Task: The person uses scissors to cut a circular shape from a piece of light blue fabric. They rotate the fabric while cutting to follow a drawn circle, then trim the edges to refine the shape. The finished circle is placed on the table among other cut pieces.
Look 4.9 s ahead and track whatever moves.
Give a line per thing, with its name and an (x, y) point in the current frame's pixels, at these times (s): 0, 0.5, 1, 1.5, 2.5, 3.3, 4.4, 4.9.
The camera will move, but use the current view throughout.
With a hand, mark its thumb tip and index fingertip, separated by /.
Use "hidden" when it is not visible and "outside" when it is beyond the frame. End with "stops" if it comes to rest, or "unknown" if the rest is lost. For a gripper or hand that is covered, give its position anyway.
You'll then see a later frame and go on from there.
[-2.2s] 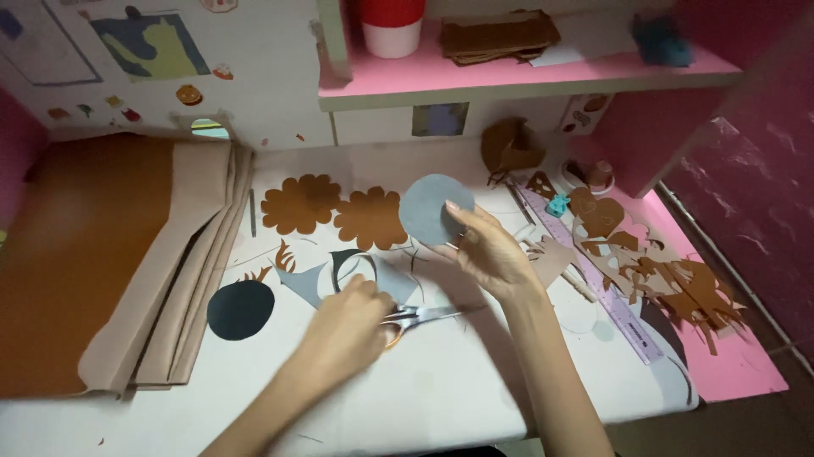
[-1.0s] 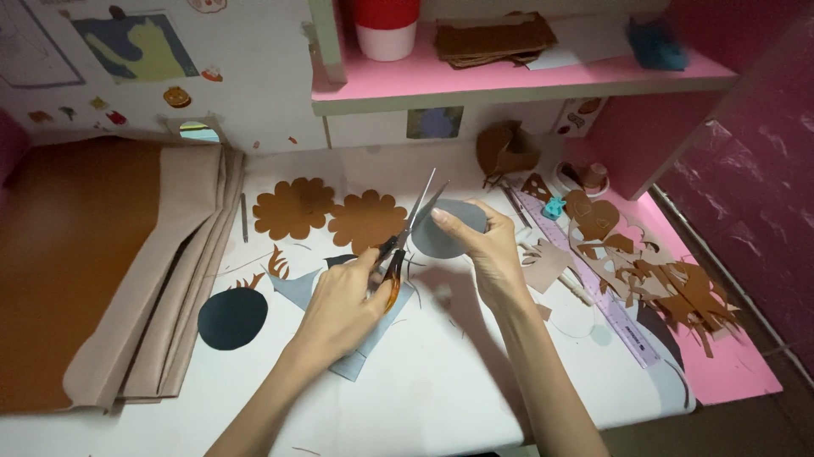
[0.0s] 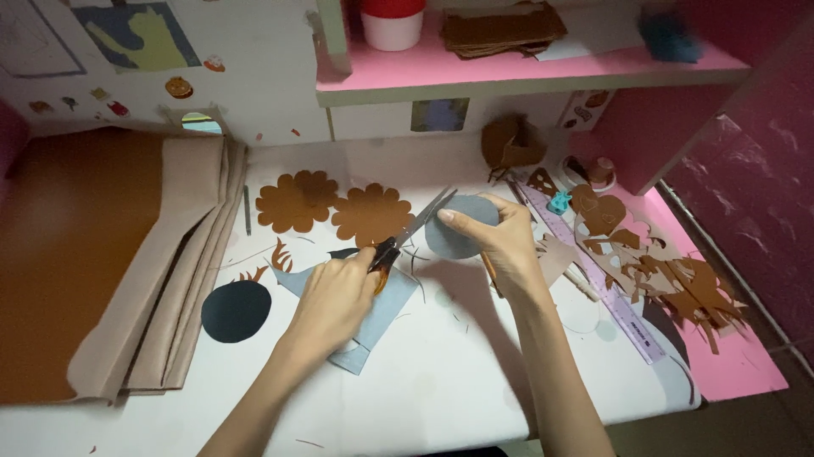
light blue fabric circle: (460, 226) (463, 231) (456, 238) (460, 238) (446, 225) (448, 227) (448, 239) (452, 234)
left hand: (373, 273)/(371, 253) (386, 280)/(377, 260) (389, 283)/(380, 258) (378, 280)/(377, 259) (385, 278)/(373, 257) (373, 274)/(372, 258) (373, 278)/(370, 267) (360, 272)/(361, 256)
right hand: (437, 219)/(451, 211) (439, 226)/(451, 215) (430, 237)/(440, 227) (433, 239)/(445, 232) (428, 229)/(437, 226) (434, 232)/(442, 228) (433, 251)/(442, 247) (435, 238)/(446, 243)

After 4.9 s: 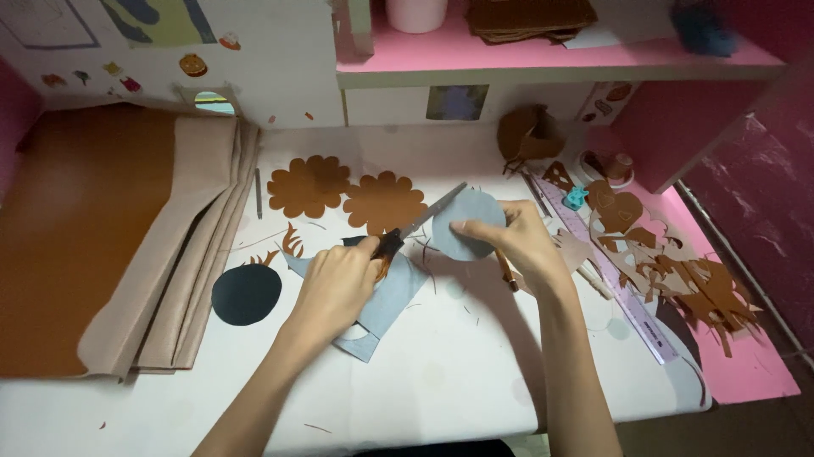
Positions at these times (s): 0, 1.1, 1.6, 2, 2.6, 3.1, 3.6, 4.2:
light blue fabric circle: (468, 225) (463, 204) (460, 206) (463, 206) (474, 203) (462, 214) (463, 217) (477, 211)
left hand: (373, 260)/(373, 244) (395, 275)/(398, 255) (396, 269)/(397, 251) (386, 266)/(389, 256) (382, 267)/(387, 263) (398, 270)/(389, 258) (389, 267)/(387, 254) (381, 266)/(379, 261)
right hand: (451, 229)/(462, 234) (453, 204)/(459, 199) (452, 208)/(456, 203) (451, 207)/(456, 203) (463, 201)/(469, 201) (443, 218)/(449, 212) (445, 223)/(446, 208) (462, 210)/(464, 200)

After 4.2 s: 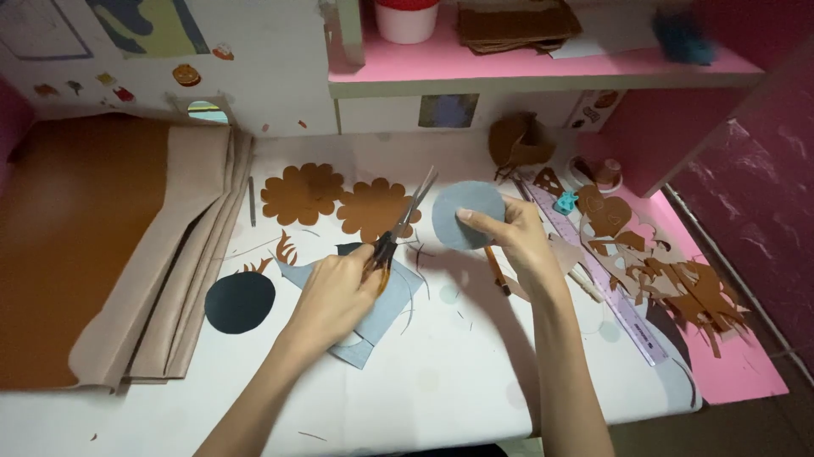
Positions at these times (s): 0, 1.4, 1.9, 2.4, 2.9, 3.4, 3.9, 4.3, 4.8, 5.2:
light blue fabric circle: (468, 216) (456, 230) (457, 214) (454, 210) (452, 212) (455, 210) (463, 207) (455, 213) stops
left hand: (374, 271)/(372, 267) (371, 274)/(372, 262) (393, 275)/(394, 256) (396, 286)/(392, 262) (392, 281)/(391, 261) (382, 277)/(385, 260) (380, 277)/(383, 263) (392, 283)/(387, 264) (385, 278)/(384, 261) (380, 276)/(381, 259)
right hand: (453, 215)/(455, 205) (444, 241)/(444, 227) (444, 216)/(461, 196) (442, 212)/(452, 196) (441, 212)/(450, 197) (445, 212)/(455, 197) (449, 204)/(460, 188) (442, 215)/(452, 200) (439, 220)/(448, 205) (443, 219)/(454, 201)

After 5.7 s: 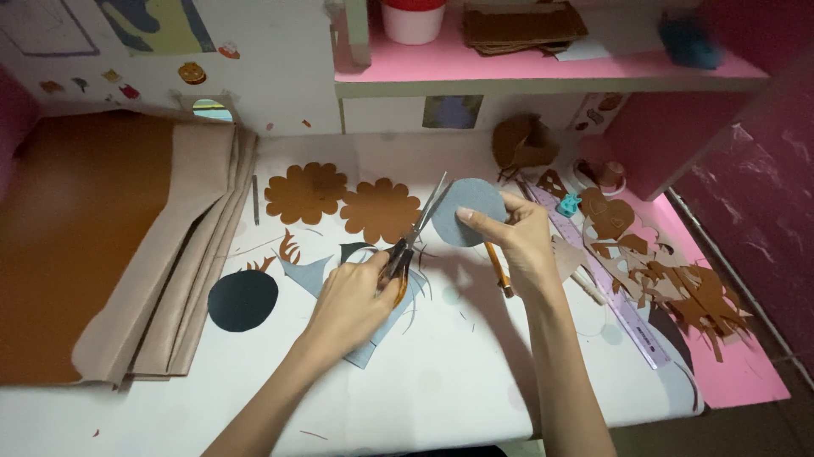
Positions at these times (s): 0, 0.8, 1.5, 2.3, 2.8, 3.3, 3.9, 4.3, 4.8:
light blue fabric circle: (468, 212) (463, 220) (466, 219) (465, 221) (464, 223) (501, 198) (479, 210) (455, 220) (408, 240)
orange-handled scissors: (408, 242) (405, 242) (403, 245) (409, 243) (407, 244) (444, 293) (438, 308) stops
black fabric circle: (243, 301) (243, 301) (243, 301) (243, 301) (243, 301) (243, 301) (243, 301) (244, 302) (406, 251)
left hand: (394, 282)/(386, 264) (388, 276)/(386, 263) (379, 276)/(381, 260) (398, 282)/(390, 268) (386, 275)/(388, 262) (411, 319)/(417, 298) (261, 290)/(240, 248) (236, 294)/(228, 284) (397, 247)/(381, 242)
right hand: (452, 217)/(463, 199) (446, 229)/(453, 215) (451, 227)/(458, 214) (442, 226)/(452, 220) (439, 229)/(451, 224) (499, 193)/(508, 186) (484, 200)/(483, 188) (462, 211)/(460, 196) (433, 218)/(414, 211)

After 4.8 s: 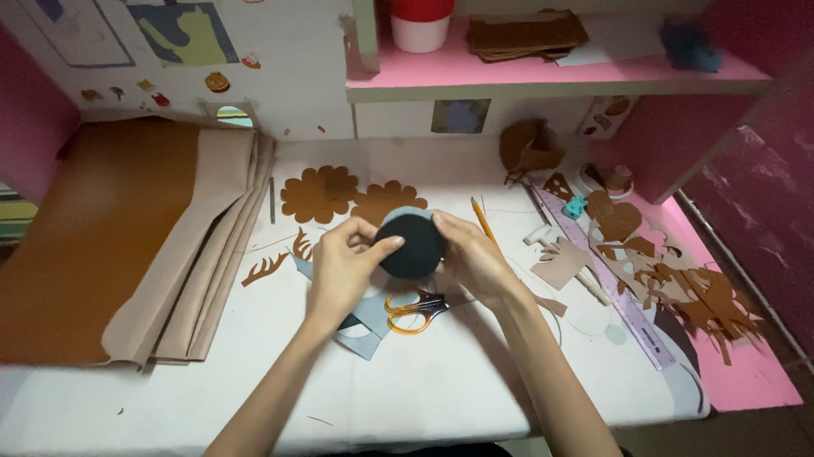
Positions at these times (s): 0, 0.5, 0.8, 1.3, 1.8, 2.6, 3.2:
orange-handled scissors: (440, 303) (440, 303) (440, 303) (440, 303) (440, 303) (505, 280) outside
black fabric circle: (408, 246) (419, 247) (421, 245) (407, 245) (404, 240) (361, 313) (587, 262)
light blue fabric scrap with cut-out holes: (365, 310) (365, 310) (365, 310) (365, 310) (365, 310) (379, 303) (602, 267)
left hand: (400, 243)/(385, 238) (397, 241)/(394, 235) (398, 240)/(397, 239) (386, 235)/(393, 229) (385, 238)/(390, 224) (360, 288)/(363, 277) (579, 233)/(570, 244)
right hand: (436, 216)/(418, 211) (418, 224)/(408, 231) (422, 223)/(412, 236) (413, 249)/(405, 239) (420, 240)/(418, 213) (485, 285)/(492, 263) outside

